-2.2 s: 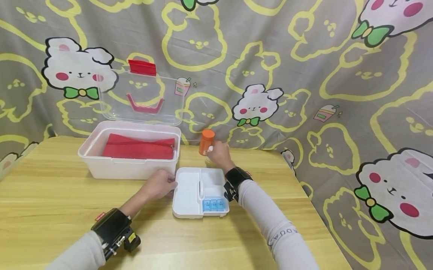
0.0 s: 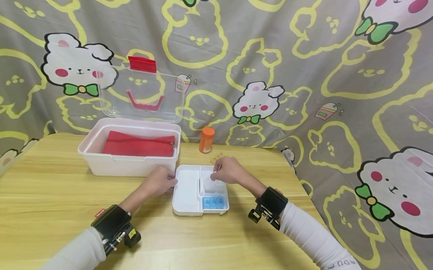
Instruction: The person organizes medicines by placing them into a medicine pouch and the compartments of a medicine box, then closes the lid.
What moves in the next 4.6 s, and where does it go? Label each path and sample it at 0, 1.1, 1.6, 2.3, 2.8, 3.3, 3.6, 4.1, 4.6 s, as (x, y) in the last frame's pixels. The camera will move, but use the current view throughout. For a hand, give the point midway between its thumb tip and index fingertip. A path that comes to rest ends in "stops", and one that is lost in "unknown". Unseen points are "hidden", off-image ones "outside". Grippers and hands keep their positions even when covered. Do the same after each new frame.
right hand: (213, 178) (220, 190) (219, 191) (217, 176) (223, 155) (218, 155) (218, 158) (221, 159) (223, 160)

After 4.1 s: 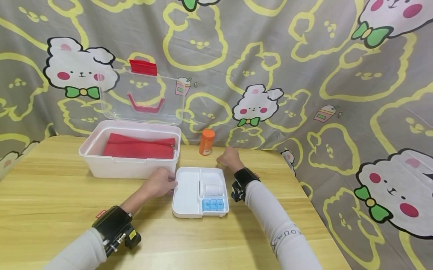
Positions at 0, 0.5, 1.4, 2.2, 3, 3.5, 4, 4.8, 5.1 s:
yellow pill blister pack: (219, 164) (221, 164) (218, 164) (211, 177) stops
right hand: (221, 161) (223, 162) (219, 160) (211, 172) (210, 178) (212, 176) (221, 171) (224, 182) (224, 182)

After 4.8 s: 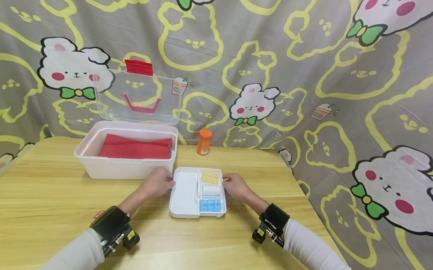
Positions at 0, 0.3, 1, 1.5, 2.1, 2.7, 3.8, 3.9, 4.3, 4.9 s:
orange medicine bottle: (204, 142) (204, 142) (204, 142) (204, 142) (202, 142) (202, 142) (203, 148) (202, 147) (201, 144) (191, 156)
right hand: (221, 182) (221, 181) (223, 143) (214, 131) (203, 133) (206, 134) (204, 139) (204, 140) (202, 139) (193, 148)

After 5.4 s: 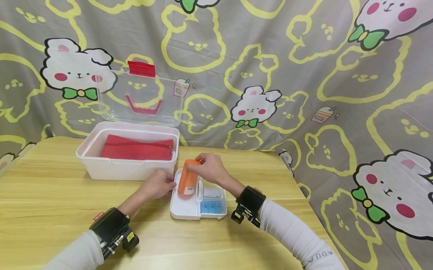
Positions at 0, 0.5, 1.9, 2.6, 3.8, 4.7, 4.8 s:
orange medicine bottle: (189, 178) (185, 185) (185, 196) (189, 200) stops
left hand: (175, 187) (176, 186) (176, 187) (175, 187) (175, 187) (196, 173) (202, 176)
right hand: (190, 165) (186, 172) (183, 183) (196, 171) (223, 184) stops

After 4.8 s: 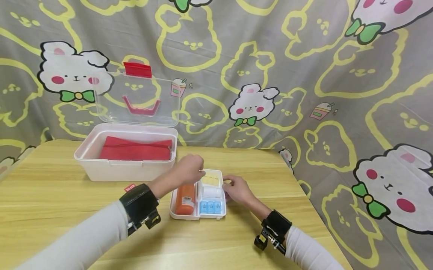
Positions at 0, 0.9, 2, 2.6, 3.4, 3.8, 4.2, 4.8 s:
white compartment tray: (198, 194) (199, 194) (198, 194) (205, 175) (165, 128) (141, 125) (128, 131) (125, 138)
left hand: (200, 175) (204, 190) (201, 188) (204, 167) (168, 117) (140, 115) (125, 121) (123, 129)
right hand: (222, 184) (222, 184) (222, 183) (230, 163) (206, 136) (188, 143) (175, 148) (175, 147)

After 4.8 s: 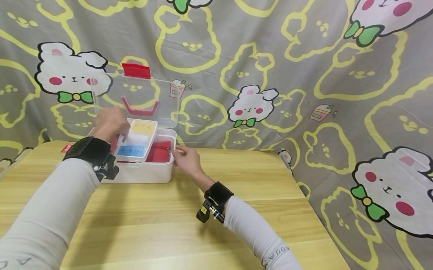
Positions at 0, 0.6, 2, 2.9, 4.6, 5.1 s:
white compartment tray: (123, 140) (116, 140) (114, 144) stops
left hand: (121, 131) (114, 132) (111, 138) (115, 139) unknown

